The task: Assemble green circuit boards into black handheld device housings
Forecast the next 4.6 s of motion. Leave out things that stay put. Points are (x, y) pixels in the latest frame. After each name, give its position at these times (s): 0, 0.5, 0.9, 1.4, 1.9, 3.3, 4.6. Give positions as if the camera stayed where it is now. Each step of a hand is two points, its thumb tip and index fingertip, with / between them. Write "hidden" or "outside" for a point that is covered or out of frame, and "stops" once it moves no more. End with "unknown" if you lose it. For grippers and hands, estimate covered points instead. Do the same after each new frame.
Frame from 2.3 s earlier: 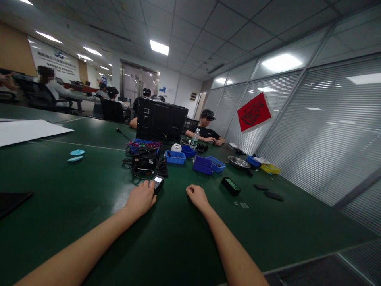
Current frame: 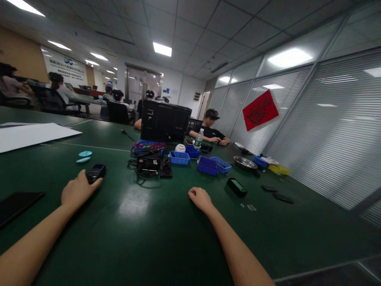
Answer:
black handheld device housing: (95, 174) (96, 174) (96, 173) (97, 173) (98, 173) (173, 193) (205, 176)
left hand: (102, 175)/(86, 172) (101, 176)/(90, 175) (101, 176)/(90, 174) (100, 175)/(89, 173) (103, 177)/(89, 176) (165, 216)/(171, 200) (167, 213)/(172, 203)
right hand: (191, 193)/(189, 195) (190, 193)/(189, 195) (191, 194)/(189, 194) (190, 194)/(189, 195) (190, 195)/(189, 195) (171, 201)/(179, 185) (202, 180)/(211, 173)

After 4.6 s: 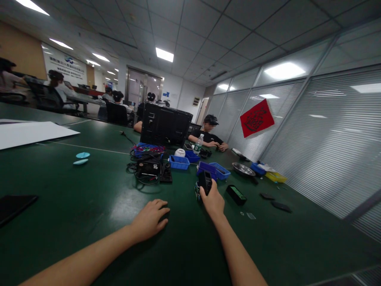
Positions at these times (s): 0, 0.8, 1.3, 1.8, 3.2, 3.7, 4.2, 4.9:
black handheld device housing: (205, 183) (179, 198) (183, 199) stops
left hand: (166, 221)/(172, 211) (166, 220)/(171, 211) (166, 217)/(174, 206) (183, 212)/(186, 207) (182, 212)/(186, 211) (181, 208)/(185, 194) (181, 207)/(178, 191) (182, 207)/(178, 192)
right hand: (202, 187)/(212, 180) (187, 195)/(189, 192) (189, 193)/(191, 201) (197, 194)/(202, 187) (202, 191)/(206, 185) (202, 189)/(204, 188) (201, 194)/(204, 187) (198, 191)/(202, 187)

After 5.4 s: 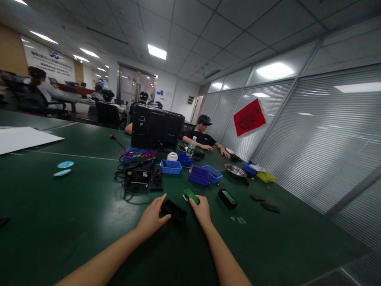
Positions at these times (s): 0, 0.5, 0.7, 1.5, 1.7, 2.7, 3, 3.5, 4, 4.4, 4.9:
black handheld device housing: (174, 211) (173, 211) (173, 212) (172, 213) (172, 212) (172, 212) (172, 211) (173, 210) (173, 210) (184, 203) (183, 205)
green circuit board with small screen: (191, 197) (187, 193) (181, 197) (175, 207) (174, 208) (174, 207) (174, 206) (173, 208) (174, 208) (184, 202) (183, 202)
left hand: (168, 215)/(166, 195) (166, 219)/(168, 204) (165, 219)/(167, 205) (165, 219)/(166, 203) (165, 218)/(167, 203) (164, 216)/(166, 200) (164, 216)/(166, 200) (164, 216)/(166, 199) (163, 213)/(160, 216) (165, 214)/(163, 217) (165, 214)/(163, 216)
right hand: (192, 199)/(194, 196) (190, 199)/(190, 193) (185, 203)/(184, 194) (179, 211)/(178, 201) (178, 214)/(177, 201) (175, 214)/(176, 204) (177, 211)/(176, 203) (181, 206)/(179, 201) (173, 218)/(176, 208) (183, 208)/(188, 202) (187, 204)/(188, 206)

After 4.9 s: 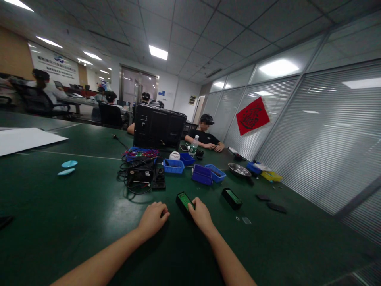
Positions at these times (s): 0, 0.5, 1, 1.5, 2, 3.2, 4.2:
black handheld device housing: (186, 204) (176, 208) (179, 206) (173, 207) (174, 211) (163, 209) (113, 196)
green circuit board with small screen: (186, 202) (176, 206) (175, 206) hidden hidden hidden hidden
left hand: (168, 214)/(166, 216) (169, 217)/(171, 212) (166, 214)/(168, 212) (166, 213)/(171, 203) (163, 205)/(165, 204) (170, 227)/(174, 220) (124, 204)/(124, 202)
right hand: (190, 204)/(191, 206) (181, 210)/(181, 207) (179, 210)/(182, 202) (176, 214)/(172, 205) (182, 207)/(178, 204) (189, 204)/(186, 202) (187, 205)/(184, 204)

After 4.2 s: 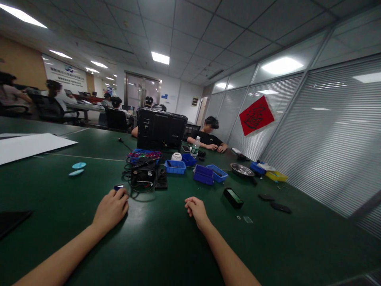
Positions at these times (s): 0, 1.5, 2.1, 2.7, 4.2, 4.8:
black handheld device housing: (118, 194) (107, 189) (126, 196) (152, 205) (191, 199) (201, 190)
left hand: (128, 202)/(128, 200) (108, 193)/(99, 195) (127, 202)/(121, 198) (152, 216)/(149, 196) (168, 227)/(174, 216) (169, 227)/(174, 217)
right hand: (188, 203)/(185, 202) (186, 203)/(184, 203) (186, 203)/(184, 203) (186, 204)/(184, 204) (193, 204)/(197, 192) (201, 192)/(207, 184)

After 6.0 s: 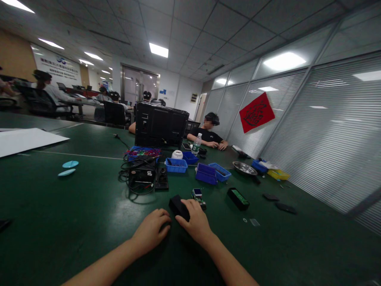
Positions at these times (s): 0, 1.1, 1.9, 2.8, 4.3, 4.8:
black handheld device housing: (180, 209) (175, 219) stops
green circuit board with small screen: (199, 199) (199, 200) (206, 196) (206, 196) (182, 205) (179, 209)
left hand: (168, 227)/(173, 224) (165, 225)/(169, 203) (165, 225)/(169, 204) (166, 225)/(169, 204) (165, 225)/(168, 206) (165, 225)/(168, 203)
right hand: (179, 216)/(181, 201) (199, 199)/(201, 194) (205, 197)/(209, 193) (209, 195)/(210, 194) (189, 213)/(186, 202) (185, 217)/(182, 205)

